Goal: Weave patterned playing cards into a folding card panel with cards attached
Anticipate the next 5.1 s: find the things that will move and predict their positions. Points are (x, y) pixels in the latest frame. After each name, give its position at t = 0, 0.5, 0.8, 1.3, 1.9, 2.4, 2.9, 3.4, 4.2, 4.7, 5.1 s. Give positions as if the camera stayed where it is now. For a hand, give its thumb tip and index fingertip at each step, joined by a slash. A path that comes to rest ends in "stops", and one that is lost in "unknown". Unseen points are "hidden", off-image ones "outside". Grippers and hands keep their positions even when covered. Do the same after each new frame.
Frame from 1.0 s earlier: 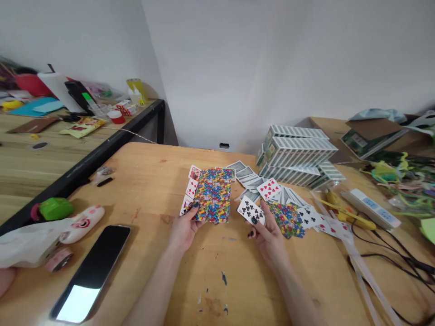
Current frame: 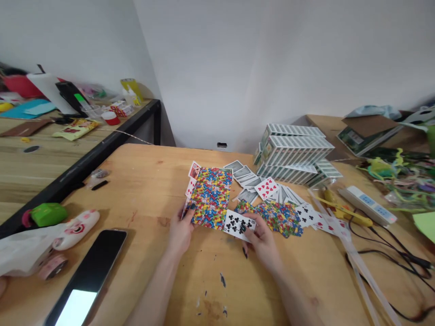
woven colorful card panel: (211, 197) (216, 200) (217, 199) (219, 200) (219, 200) (222, 202) (224, 203) (225, 207) (234, 203) (218, 244) (219, 245)
ten of clubs card with colorful back: (239, 225) (241, 229) (242, 228) (244, 228) (245, 228) (245, 230) (246, 231) (249, 231) (253, 222) (255, 217) (255, 217)
left hand: (197, 207)/(193, 199) (203, 211)/(198, 201) (205, 212)/(201, 201) (213, 219)/(205, 205) (217, 223)/(207, 206) (219, 224)/(210, 206) (220, 224)/(212, 206) (212, 217)/(210, 207) (176, 209)/(187, 213) (209, 220)/(206, 203) (209, 219)/(205, 210)
right hand: (244, 227)/(244, 219) (245, 228)/(245, 222) (248, 226)/(246, 221) (249, 226)/(248, 221) (247, 226)/(246, 221) (245, 228)/(245, 223) (244, 230)/(246, 217) (240, 247)/(253, 210) (267, 222)/(265, 233) (251, 224)/(255, 237) (251, 224)/(253, 222)

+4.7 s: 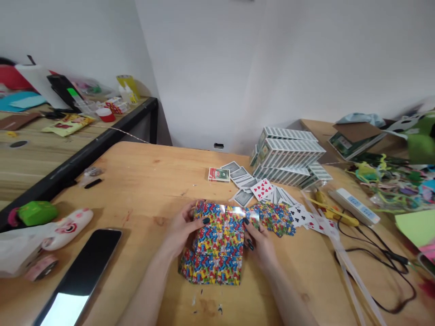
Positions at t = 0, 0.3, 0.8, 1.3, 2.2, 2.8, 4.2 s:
woven colorful card panel: (215, 243) (216, 244) (216, 240) (216, 239) (231, 218) (217, 221) (223, 204)
ten of clubs card with colorful back: (251, 217) (251, 217) (252, 217) (251, 217) (272, 214) (230, 268) (244, 230)
left hand: (206, 219)/(204, 203) (206, 219)/(203, 210) (205, 214)/(203, 209) (204, 215)/(201, 208) (193, 206)/(189, 197) (207, 218)/(208, 211) (224, 228)/(219, 244)
right hand: (247, 224)/(251, 236) (247, 223)/(249, 222) (245, 225)/(257, 203) (244, 225)/(257, 203) (264, 219)/(269, 214) (234, 259)/(226, 252) (242, 230)/(242, 239)

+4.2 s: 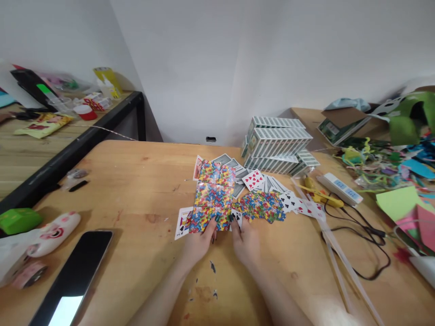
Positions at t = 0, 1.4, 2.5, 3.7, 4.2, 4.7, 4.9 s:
woven colorful card panel: (213, 197) (212, 200) (211, 198) (185, 187) (190, 187) (194, 188) (198, 190)
left hand: (215, 220)/(211, 235) (218, 223)/(218, 239) (220, 221)/(223, 239) (197, 208)/(197, 209) unknown
right hand: (233, 220)/(234, 229) (235, 218)/(227, 230) (233, 214)/(226, 220) (236, 215)/(241, 204) (236, 217)/(244, 207) (236, 220)/(247, 212) (237, 220)/(246, 209)

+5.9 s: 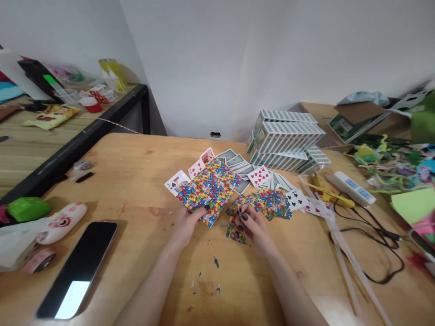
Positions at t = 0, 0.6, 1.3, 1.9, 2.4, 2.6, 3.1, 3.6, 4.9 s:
woven colorful card panel: (209, 188) (211, 188) (219, 191) (220, 193) (220, 193) (222, 195) (221, 193) (220, 185) (201, 198)
spade face card with colorful back: (240, 214) (240, 215) (240, 223) (241, 226) (240, 230) (242, 231) (242, 229) (238, 221) (214, 235)
left hand: (207, 208)/(207, 203) (206, 205)/(202, 199) (208, 207)/(201, 191) (209, 207)/(204, 195) (208, 207)/(204, 196) (210, 209)/(206, 198) (210, 208)/(207, 195) (213, 216)/(212, 201) (187, 198)/(186, 191)
right hand: (241, 216)/(243, 213) (242, 211)/(239, 205) (240, 212)/(235, 213) (240, 214)/(237, 220) (241, 215)/(239, 222) (241, 216)/(241, 224) (243, 214)/(240, 217) (242, 212)/(239, 208) (216, 234)/(214, 235)

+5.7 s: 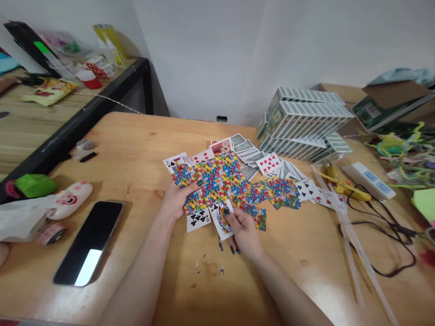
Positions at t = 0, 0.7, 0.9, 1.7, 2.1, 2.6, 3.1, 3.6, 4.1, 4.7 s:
woven colorful card panel: (210, 182) (216, 182) (216, 181) (218, 180) (219, 180) (223, 176) (231, 187) (222, 204) (218, 204) (221, 202)
ten of clubs card with colorful back: (198, 219) (204, 222) (203, 222) (209, 223) (211, 222) (226, 218) (248, 206) hidden hidden hidden
spade face card with colorful back: (223, 219) (227, 219) (228, 221) (232, 220) (233, 219) (253, 199) (272, 200) (266, 201) (259, 193) (265, 191)
left hand: (201, 183)/(196, 173) (204, 187)/(199, 179) (204, 187)/(200, 181) (207, 188)/(203, 181) (210, 191)/(206, 182) (214, 189)/(208, 178) (201, 190)/(199, 186) (202, 186)/(197, 168) (207, 192)/(203, 173) (204, 201)/(208, 192)
right hand: (226, 211)/(225, 223) (231, 210)/(229, 220) (232, 210)/(230, 221) (236, 207)/(234, 218) (236, 206)/(236, 219) (244, 202)/(244, 196) (260, 201)/(260, 196) (259, 202)/(261, 190) (256, 201)/(256, 198) (262, 197)/(265, 195)

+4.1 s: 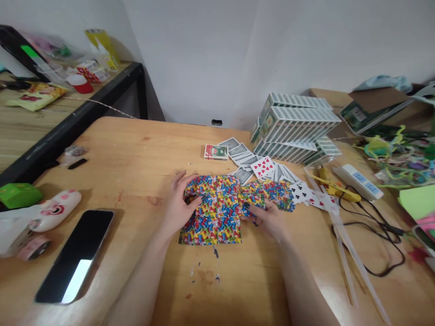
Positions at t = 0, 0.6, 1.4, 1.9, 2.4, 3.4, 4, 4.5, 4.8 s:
spade face card with colorful back: (254, 197) (259, 195) (256, 197) (253, 206) (254, 209) (253, 211) stops
left hand: (201, 197)/(197, 178) (198, 207)/(202, 197) (200, 206)/(203, 198) (202, 212)/(203, 202) (201, 211)/(200, 203) (204, 212)/(204, 202) (206, 212)/(206, 202) (201, 210)/(202, 200) (204, 209)/(203, 198)
right hand: (251, 205)/(250, 202) (257, 201)/(260, 199) (248, 207)/(248, 201) (248, 212)/(243, 207) (246, 214)/(247, 221) (243, 216)/(249, 223) (242, 216)/(247, 222) (238, 219)/(237, 207) (238, 218)/(238, 209)

